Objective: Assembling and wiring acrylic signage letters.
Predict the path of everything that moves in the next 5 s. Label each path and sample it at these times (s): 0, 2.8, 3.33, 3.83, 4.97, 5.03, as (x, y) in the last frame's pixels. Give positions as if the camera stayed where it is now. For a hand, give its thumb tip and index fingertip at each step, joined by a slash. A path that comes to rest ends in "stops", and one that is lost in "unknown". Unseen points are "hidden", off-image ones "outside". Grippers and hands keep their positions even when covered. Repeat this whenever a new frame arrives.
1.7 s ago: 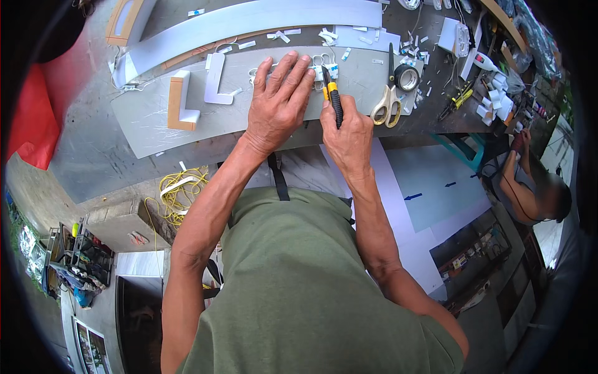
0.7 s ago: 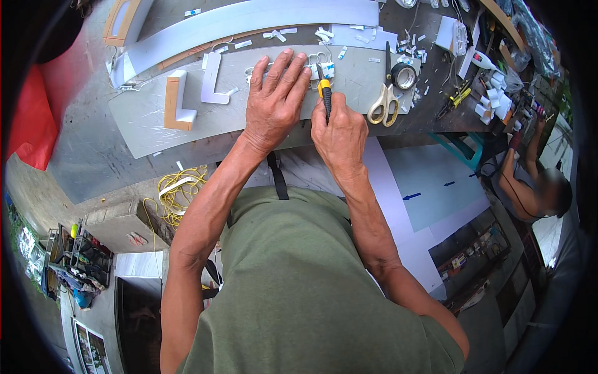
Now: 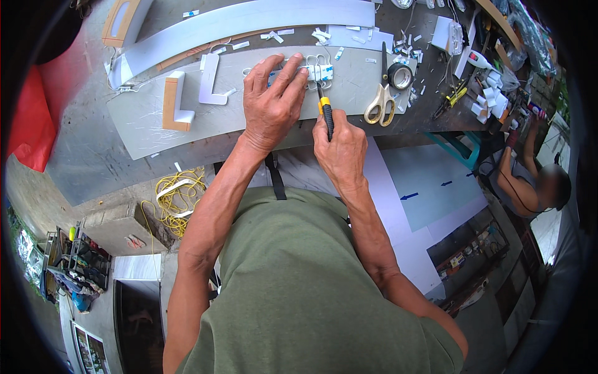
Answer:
yellow and black utility knife: (325, 108) (321, 92) (320, 91) (318, 100) (318, 94) (317, 94)
right hand: (321, 118)/(330, 121) (315, 105)/(325, 107) (313, 105)/(323, 106) (314, 114)/(324, 116) (313, 107)/(322, 107) (313, 107)/(322, 107)

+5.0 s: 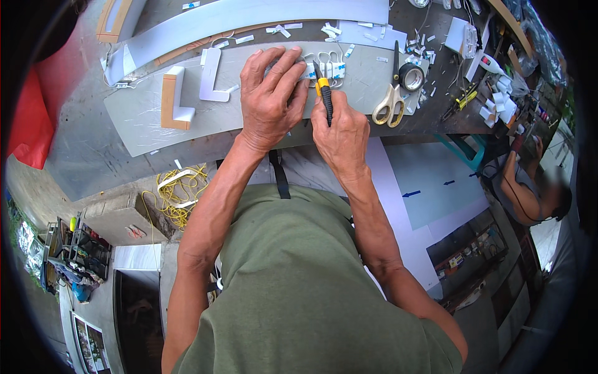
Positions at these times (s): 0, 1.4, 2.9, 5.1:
yellow and black utility knife: (324, 89) (322, 89) (331, 109) (317, 93)
right hand: (319, 102)/(328, 103) (315, 103)/(326, 107) (324, 122)/(333, 126) (311, 106)/(323, 110)

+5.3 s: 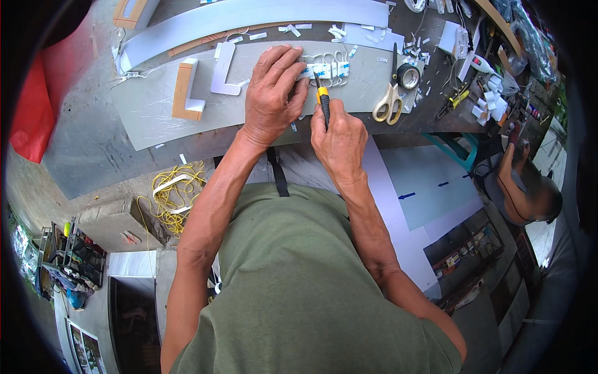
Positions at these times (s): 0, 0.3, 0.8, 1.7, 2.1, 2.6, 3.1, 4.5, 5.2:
yellow and black utility knife: (323, 97) (330, 108) (322, 92) (321, 91) (317, 90) (318, 94) (320, 99) (319, 91) (317, 104)

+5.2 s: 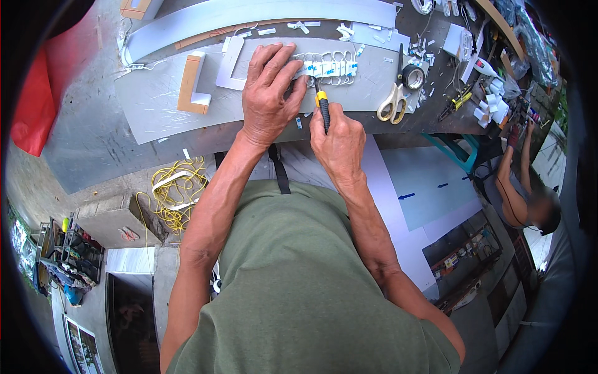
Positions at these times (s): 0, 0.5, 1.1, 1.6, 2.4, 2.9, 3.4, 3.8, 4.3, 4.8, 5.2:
yellow and black utility knife: (322, 101) (320, 90) (319, 88) (318, 85) (319, 98) (323, 90) (315, 87) stops
right hand: (317, 113)/(327, 117) (313, 101)/(325, 107) (312, 100)/(323, 106) (311, 98)/(324, 104) (313, 110)/(325, 115) (314, 101)/(327, 108) (308, 98)/(318, 102) stops

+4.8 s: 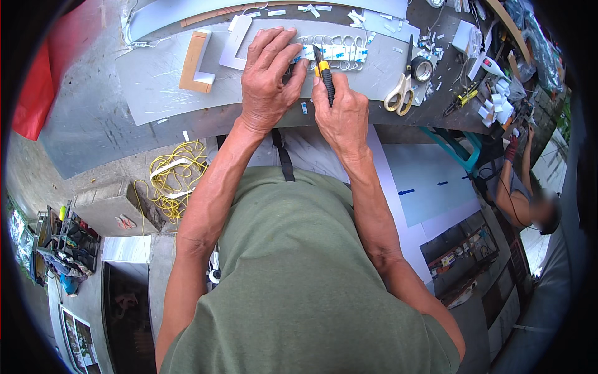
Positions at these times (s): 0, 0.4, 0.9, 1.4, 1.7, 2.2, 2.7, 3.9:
yellow and black utility knife: (324, 71) (324, 71) (321, 76) (324, 82) (334, 74) (322, 71) (319, 70) (330, 84)
right hand: (316, 82)/(329, 89) (316, 83)/(328, 89) (314, 92)/(327, 95) (318, 98)/(331, 102) (326, 87)/(339, 95) (315, 83)/(328, 90) (313, 82)/(325, 88) (320, 95)/(332, 97)

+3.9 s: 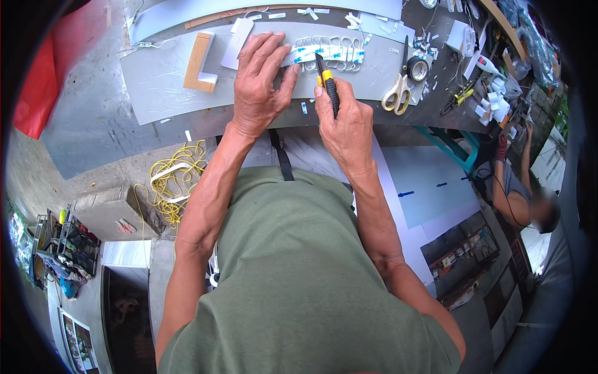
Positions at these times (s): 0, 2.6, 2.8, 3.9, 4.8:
yellow and black utility knife: (328, 80) (316, 68) (316, 68) (325, 79) (313, 68)
right hand: (318, 92)/(331, 93) (308, 79)/(320, 81) (309, 79)/(319, 77) (315, 90)/(326, 92) (307, 79)/(319, 82)

